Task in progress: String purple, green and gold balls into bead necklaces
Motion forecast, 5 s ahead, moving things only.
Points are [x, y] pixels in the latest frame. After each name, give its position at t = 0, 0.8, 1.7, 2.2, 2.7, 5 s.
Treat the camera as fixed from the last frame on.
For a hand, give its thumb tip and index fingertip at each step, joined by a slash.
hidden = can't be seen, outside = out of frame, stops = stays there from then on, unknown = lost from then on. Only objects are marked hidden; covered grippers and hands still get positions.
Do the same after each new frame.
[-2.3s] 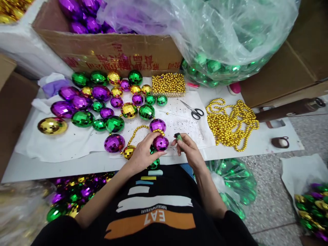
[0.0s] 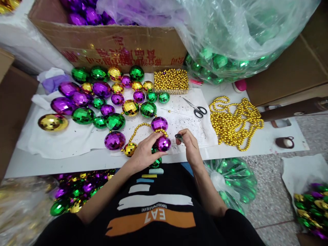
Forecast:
necklace of purple, green and gold balls: [160, 142] [155, 152] [155, 152] [155, 153] [152, 150] [11, 234]
green lighter: [179, 137] [172, 135] [171, 136] [175, 134] [186, 129] [191, 131]
left hand: [165, 151]/[164, 134] [154, 164]/[167, 142] [150, 165]/[165, 145] [149, 165]/[166, 145] [145, 163]/[163, 139] outside
right hand: [183, 132]/[178, 137] [169, 132]/[172, 136] [166, 140]/[168, 137] [169, 138]/[171, 133] [180, 130]/[178, 127] [121, 121]/[126, 120]

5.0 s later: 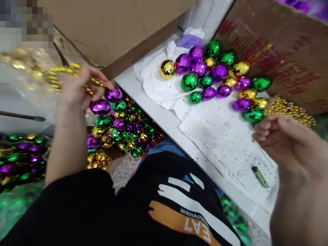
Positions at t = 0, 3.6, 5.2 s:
left hand: [94, 75]/[112, 84] [323, 231]/[327, 234] outside

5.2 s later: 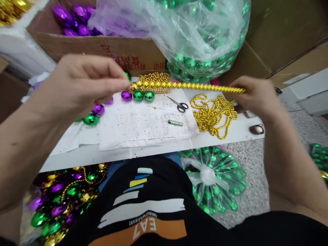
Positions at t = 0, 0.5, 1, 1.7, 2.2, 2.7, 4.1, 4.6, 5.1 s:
short gold bead strand: [187, 86] [170, 121] [155, 150] [140, 158] [138, 153] [138, 154] [136, 155] [138, 154] [138, 155]
long gold bead strand: [214, 114] [209, 115] [205, 116] [203, 114] [208, 114] [203, 114] [203, 114] [208, 113] [206, 114]

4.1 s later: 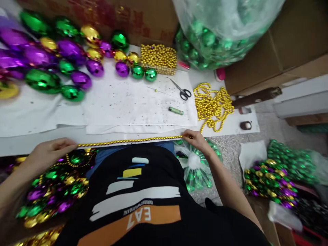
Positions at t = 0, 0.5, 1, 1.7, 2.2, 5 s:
short gold bead strand: [132, 141] [134, 140] [134, 141] [143, 144] [139, 145] [139, 139]
long gold bead strand: [213, 105] [216, 105] [215, 105] [198, 109] [195, 110] [220, 106]

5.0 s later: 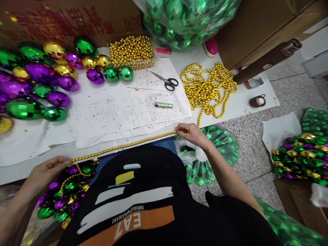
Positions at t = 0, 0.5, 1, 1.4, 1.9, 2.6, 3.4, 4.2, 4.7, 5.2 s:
short gold bead strand: [126, 146] [125, 146] [130, 146] [133, 146] [130, 139] [137, 119] [111, 124] [111, 118] [102, 117] [84, 118]
long gold bead strand: [208, 89] [206, 89] [205, 91] [203, 92] [203, 92] [203, 86] [200, 80] [205, 88] stops
right hand: [178, 133]/[178, 135] [178, 133]/[178, 134] [175, 134]/[177, 134] [172, 134]/[176, 134] [177, 127]/[181, 128] [169, 120]/[167, 123] [181, 106]/[178, 109] [190, 112]/[191, 113] [206, 102]/[206, 104] [197, 108]/[197, 109]

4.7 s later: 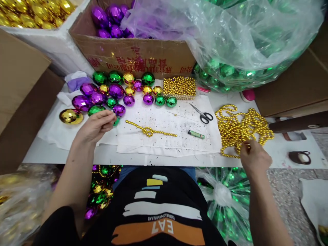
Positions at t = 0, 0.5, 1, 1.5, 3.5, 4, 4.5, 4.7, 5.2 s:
short gold bead strand: [150, 131] [142, 130] [150, 130] [142, 132] [146, 128] [147, 128] [148, 131] [144, 130] [137, 131]
black-handled scissors: [202, 115] [202, 115] [202, 115] [202, 116] [202, 108] stops
left hand: [117, 116]/[113, 119] [80, 118]/[83, 129] [147, 123]/[149, 121] [93, 129]/[96, 126] [138, 131]/[137, 132] [129, 126]/[128, 127] [134, 124]/[132, 127] [130, 125]/[128, 127] [133, 127]/[132, 131]
right hand: [244, 143]/[242, 143] [234, 146]/[232, 146] [224, 125]/[220, 126] [203, 119]/[204, 121] [211, 131]/[200, 126] [209, 111]/[209, 114] [141, 135]/[143, 140] [140, 139]/[142, 144] [141, 127]/[138, 126]

